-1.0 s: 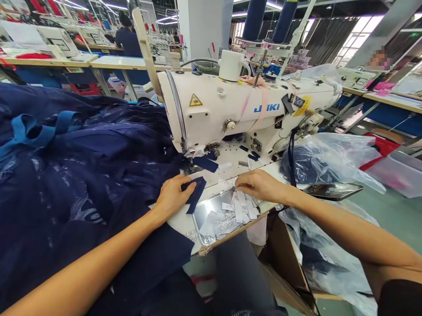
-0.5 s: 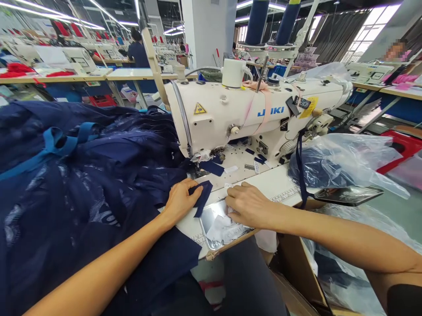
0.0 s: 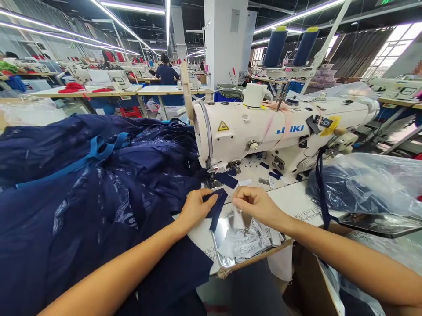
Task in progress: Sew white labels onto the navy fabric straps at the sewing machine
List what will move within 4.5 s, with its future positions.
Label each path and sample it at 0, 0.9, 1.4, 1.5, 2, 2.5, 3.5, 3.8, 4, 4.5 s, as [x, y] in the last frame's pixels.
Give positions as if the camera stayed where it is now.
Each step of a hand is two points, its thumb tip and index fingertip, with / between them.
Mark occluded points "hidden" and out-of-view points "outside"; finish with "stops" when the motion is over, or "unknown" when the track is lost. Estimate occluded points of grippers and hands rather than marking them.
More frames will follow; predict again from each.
navy garment with strap: [217, 202] [214, 208] [215, 203] [207, 207] [215, 193] [211, 199] [214, 192] [212, 192] [212, 189] [214, 186]
white label: [237, 215] [215, 198] [215, 194] [211, 195] hidden hidden hidden hidden hidden hidden
left hand: [217, 195]/[218, 202] [223, 194]/[217, 200] [223, 195]/[218, 198] [215, 195]/[211, 200] [215, 194]/[211, 202] [210, 200]/[207, 208] [213, 197]/[212, 199] [212, 197]/[211, 201] [208, 201]/[206, 202] [213, 198]/[215, 201]
right hand: [234, 201]/[243, 209] [219, 190]/[221, 194] [218, 188]/[219, 192] [227, 181]/[227, 187] [250, 155]/[245, 156] [224, 196]/[225, 197] [218, 189]/[220, 195] [221, 197]/[213, 197] [225, 201]/[217, 199] [227, 187]/[216, 185]

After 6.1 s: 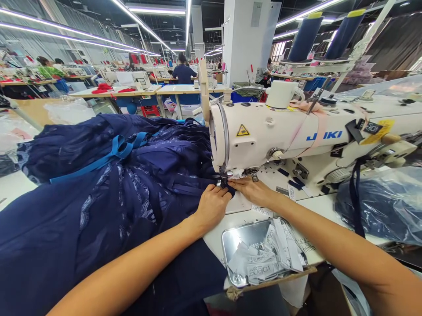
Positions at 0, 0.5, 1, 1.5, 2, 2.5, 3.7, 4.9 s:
navy garment with strap: [228, 190] [226, 186] [220, 186] [224, 184] [222, 183] [223, 183] [209, 172] [205, 166]
left hand: [226, 198]/[228, 201] [227, 201]/[226, 196] [212, 192]/[219, 184] [225, 192]/[224, 195] [215, 196]/[225, 195] [213, 195]/[225, 194] [212, 188]/[217, 181] [214, 184]/[217, 180]
right hand: [239, 188]/[226, 186] [237, 187]/[228, 184] [231, 198]/[225, 191] [234, 193]/[227, 194] [234, 196]/[227, 193] [234, 195]/[227, 193] [232, 198]/[234, 186] [240, 196]/[233, 194]

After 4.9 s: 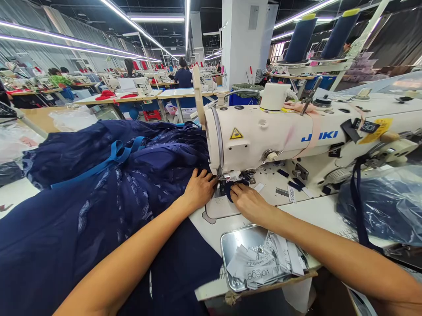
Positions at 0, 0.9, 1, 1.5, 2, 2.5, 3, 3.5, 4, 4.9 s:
navy garment with strap: [193, 259] [193, 259] [193, 259] [248, 206] [244, 194] [241, 201] [229, 219] [232, 219] [206, 208] [220, 205]
white label: hidden hidden hidden hidden hidden [271, 220] [229, 206] [230, 207] [206, 188] hidden
small navy fabric scrap: [230, 189] [231, 187] [231, 187] [240, 185] [240, 185] [240, 185] [240, 185] [240, 185] [240, 185] [232, 197]
left hand: [213, 186]/[216, 183] [209, 205]/[214, 204] [204, 243]/[207, 238] [231, 201]/[234, 203] [238, 194]/[228, 196] [239, 199]/[231, 208] [233, 196]/[233, 209] [238, 204]/[235, 211] [206, 193]/[206, 192] [217, 206]/[215, 212]
right hand: [239, 199]/[232, 197] [242, 188]/[237, 185] [238, 191]/[237, 186] [253, 185]/[251, 185] [287, 232]/[278, 230] [281, 228]/[285, 239] [242, 190]/[234, 200] [236, 196]/[235, 198] [253, 179]/[250, 182] [236, 190]/[230, 188]

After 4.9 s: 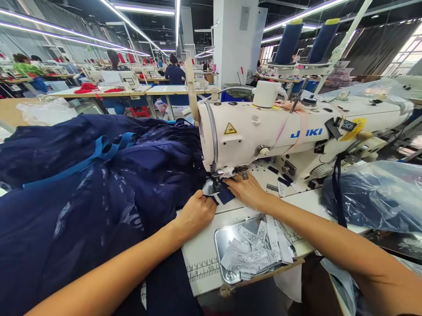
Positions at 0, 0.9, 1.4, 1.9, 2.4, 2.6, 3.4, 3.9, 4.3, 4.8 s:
navy garment with strap: [213, 201] [217, 195] [217, 195] [217, 195] [220, 193] [219, 190] [219, 188] [219, 186] [218, 185] [208, 184]
left hand: [210, 203]/[208, 209] [214, 202]/[216, 203] [215, 202]/[214, 207] [214, 210]/[215, 214] [218, 206]/[221, 206] [220, 203]/[222, 205] [220, 200]/[221, 202] [220, 196]/[221, 198] [222, 194]/[222, 196] [193, 185]/[202, 183]
right hand: [228, 186]/[223, 185] [224, 194]/[226, 200] [223, 200]/[219, 203] [232, 199]/[221, 196] [233, 195]/[221, 190] [232, 192]/[220, 189] [233, 189]/[219, 188] [232, 187]/[218, 185] [230, 185]/[218, 183] [223, 199]/[218, 191]

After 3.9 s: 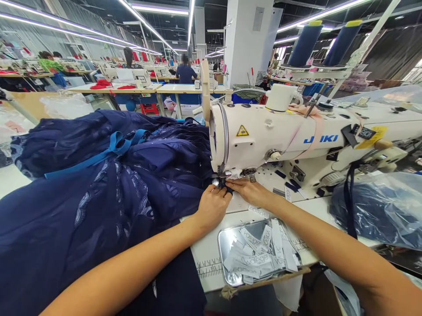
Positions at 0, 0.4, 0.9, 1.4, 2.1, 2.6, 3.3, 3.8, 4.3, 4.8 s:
navy garment with strap: [226, 187] [225, 185] [215, 185] [219, 184] [220, 184] [220, 184] [218, 183] [205, 172] [202, 166] [204, 163]
left hand: [226, 196]/[227, 199] [228, 195]/[228, 197] [200, 184]/[209, 182] [214, 192]/[222, 185] [213, 196]/[222, 195] [209, 196]/[221, 195] [208, 185]/[219, 186] [206, 188]/[212, 181] [208, 182]/[215, 180] [209, 181]/[217, 177]
right hand: [238, 188]/[224, 186] [236, 187]/[224, 184] [229, 200]/[224, 191] [232, 194]/[223, 192] [233, 195]/[225, 195] [232, 196]/[224, 194] [229, 198]/[224, 185] [230, 199]/[234, 189] [235, 200]/[232, 197] [228, 203]/[228, 196]

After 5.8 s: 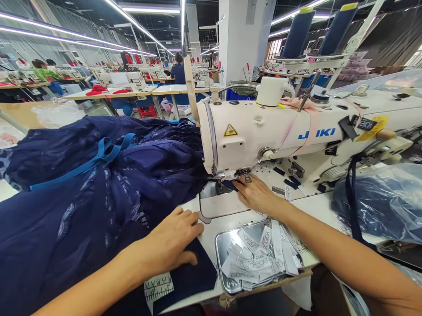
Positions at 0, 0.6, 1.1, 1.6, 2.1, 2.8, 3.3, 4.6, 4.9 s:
navy garment with strap: [195, 272] [232, 198] [233, 202] [231, 209] [223, 211] [218, 208] [217, 223] [222, 223] [226, 214]
white label: hidden hidden hidden hidden hidden [249, 207] [221, 205] [220, 204] [222, 200]
left hand: [196, 255]/[198, 238] [224, 193]/[227, 195] [226, 194]/[220, 201] [227, 197]/[221, 205] [226, 199]/[222, 206] [223, 194]/[221, 199] [226, 195]/[222, 207] [229, 202]/[225, 205] [229, 203]/[225, 203]
right hand: [239, 190]/[233, 185] [269, 193]/[266, 198] [286, 241]/[282, 237] [263, 239]/[261, 236] [249, 237]/[250, 242] [245, 193]/[249, 195] [227, 192]/[231, 190] [227, 192]/[228, 198] [226, 191]/[227, 197]

